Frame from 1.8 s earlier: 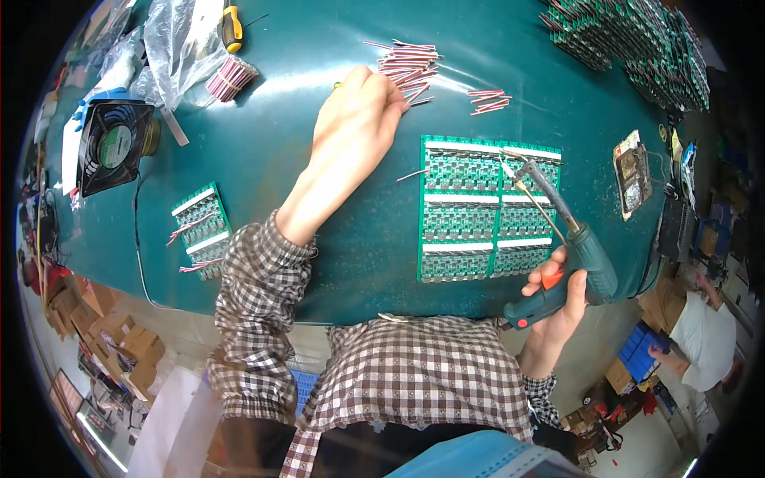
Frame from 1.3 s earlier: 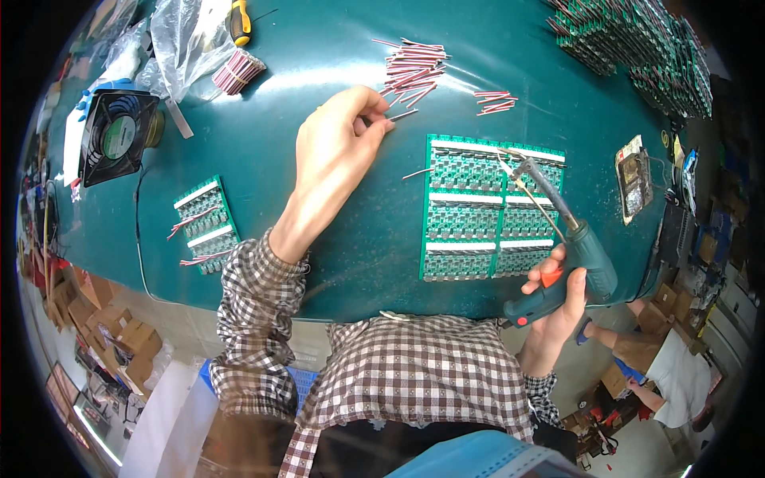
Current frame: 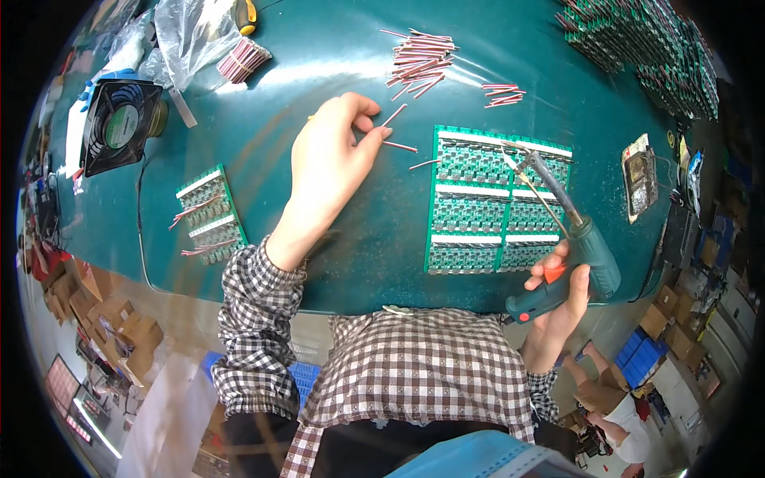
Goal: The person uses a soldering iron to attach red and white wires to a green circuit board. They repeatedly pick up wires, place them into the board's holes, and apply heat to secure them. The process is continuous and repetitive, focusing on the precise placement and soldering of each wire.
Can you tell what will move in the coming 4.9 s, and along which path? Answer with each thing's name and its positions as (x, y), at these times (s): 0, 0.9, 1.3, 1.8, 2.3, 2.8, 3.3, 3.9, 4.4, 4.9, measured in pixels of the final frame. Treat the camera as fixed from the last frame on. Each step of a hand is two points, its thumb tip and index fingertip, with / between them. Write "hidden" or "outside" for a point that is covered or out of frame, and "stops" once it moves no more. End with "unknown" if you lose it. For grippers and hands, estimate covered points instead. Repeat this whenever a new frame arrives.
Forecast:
green soldering gun: (585, 240) (572, 242) (574, 240) (567, 236) (561, 232) stops
short red and white wire: (393, 116) (423, 158) (433, 162) stops
left hand: (380, 131)/(370, 114) (422, 155)/(418, 150) (437, 161)/(431, 157) stops
right hand: (586, 267)/(561, 244) (575, 266)/(554, 242) (574, 265)/(554, 245) (566, 261)/(546, 244) (556, 257)/(542, 240) (548, 258)/(540, 240) stops

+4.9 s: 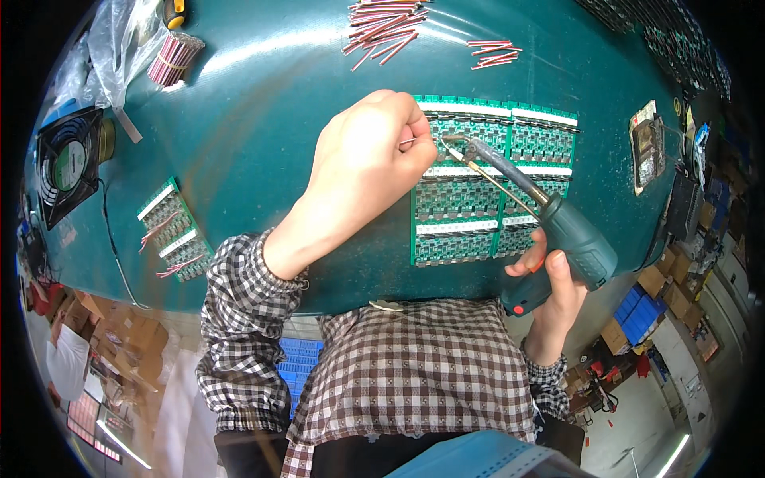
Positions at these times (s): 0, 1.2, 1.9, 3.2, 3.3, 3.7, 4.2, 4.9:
green soldering gun: (561, 217) (561, 217) (672, 258) (562, 231) (560, 231) (551, 233) stops
short red and white wire: (412, 140) (413, 140) (401, 130) (416, 142) stops
right hand: (557, 247)/(539, 226) (556, 249)/(538, 227) (663, 265)/(659, 261) (548, 268)/(542, 235) (545, 268)/(540, 236) (521, 273)/(532, 244) stops

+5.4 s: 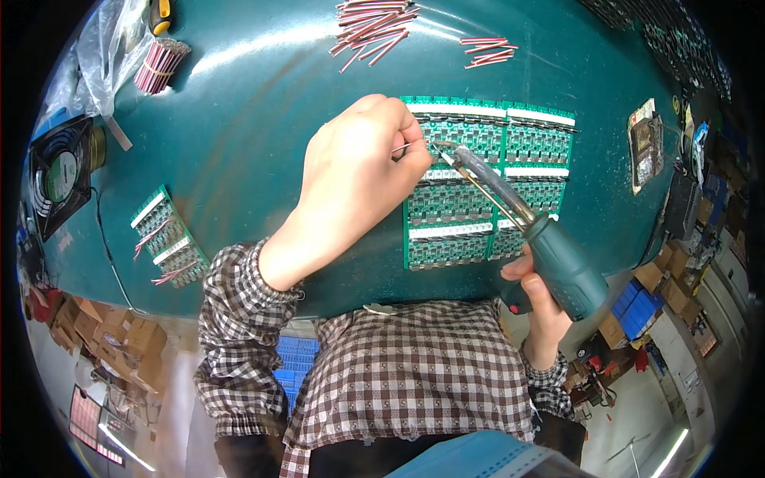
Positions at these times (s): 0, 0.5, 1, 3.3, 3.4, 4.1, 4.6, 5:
green soldering gun: (547, 238) (546, 236) (545, 237) (548, 241) (548, 241) (596, 241) (587, 252) (585, 235)
left hand: (407, 144)/(403, 140) (409, 144)/(405, 141) (408, 145)/(404, 142) (408, 145)/(403, 141) (408, 145)/(403, 141) (468, 169)/(461, 148) (478, 147)/(489, 151) (480, 135)/(490, 133)
right hand: (514, 278)/(526, 253) (521, 275)/(527, 243) (521, 276)/(527, 241) (518, 278)/(527, 249) (523, 278)/(530, 244) (590, 280)/(562, 240) (579, 289)/(553, 249) (584, 268)/(553, 237)

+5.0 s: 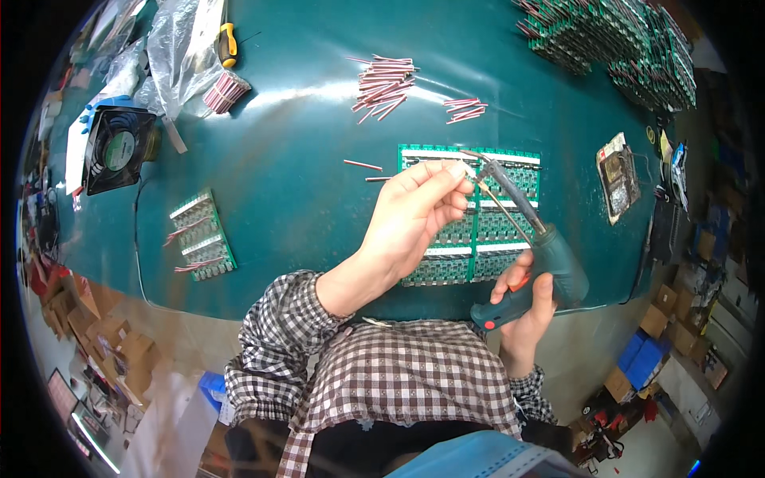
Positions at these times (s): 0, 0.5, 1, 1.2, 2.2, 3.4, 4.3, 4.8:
green soldering gun: (550, 249) (572, 240) (574, 234) (573, 235) (561, 240) (540, 238) (535, 237) (533, 238)
short red and white wire: (392, 109) (392, 109) (398, 113) (403, 127) (408, 180) (414, 182) stops
left hand: (451, 167)/(460, 168) (381, 123)/(374, 118) (388, 125)/(380, 120) (392, 128)/(384, 125) (415, 177)/(413, 173) stops
right hand: (550, 275)/(524, 255) (573, 263)/(546, 244) (578, 259)/(548, 243) (578, 258)/(549, 243) (559, 267)/(543, 245) (531, 264)/(526, 247) (527, 263)/(522, 247) (527, 261)/(517, 249)

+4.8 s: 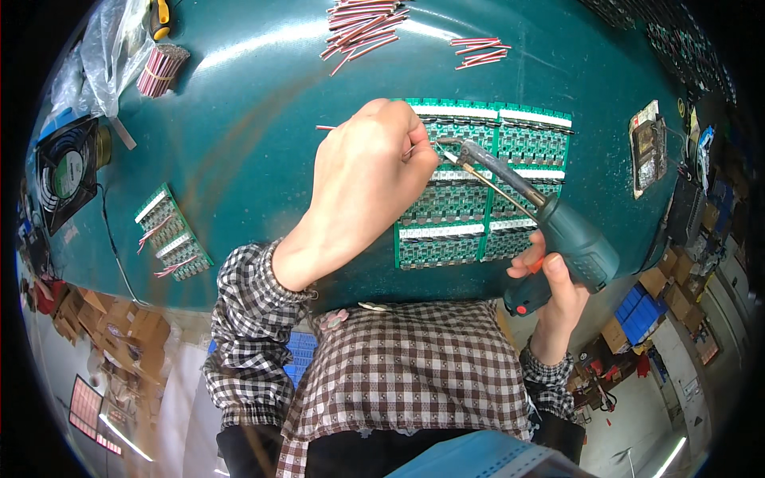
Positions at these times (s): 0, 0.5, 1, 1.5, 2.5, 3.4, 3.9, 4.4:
right hand: (551, 254)/(537, 228) (547, 255)/(543, 227) (546, 257)/(542, 229) (547, 255)/(536, 229) (541, 264)/(540, 233) stops

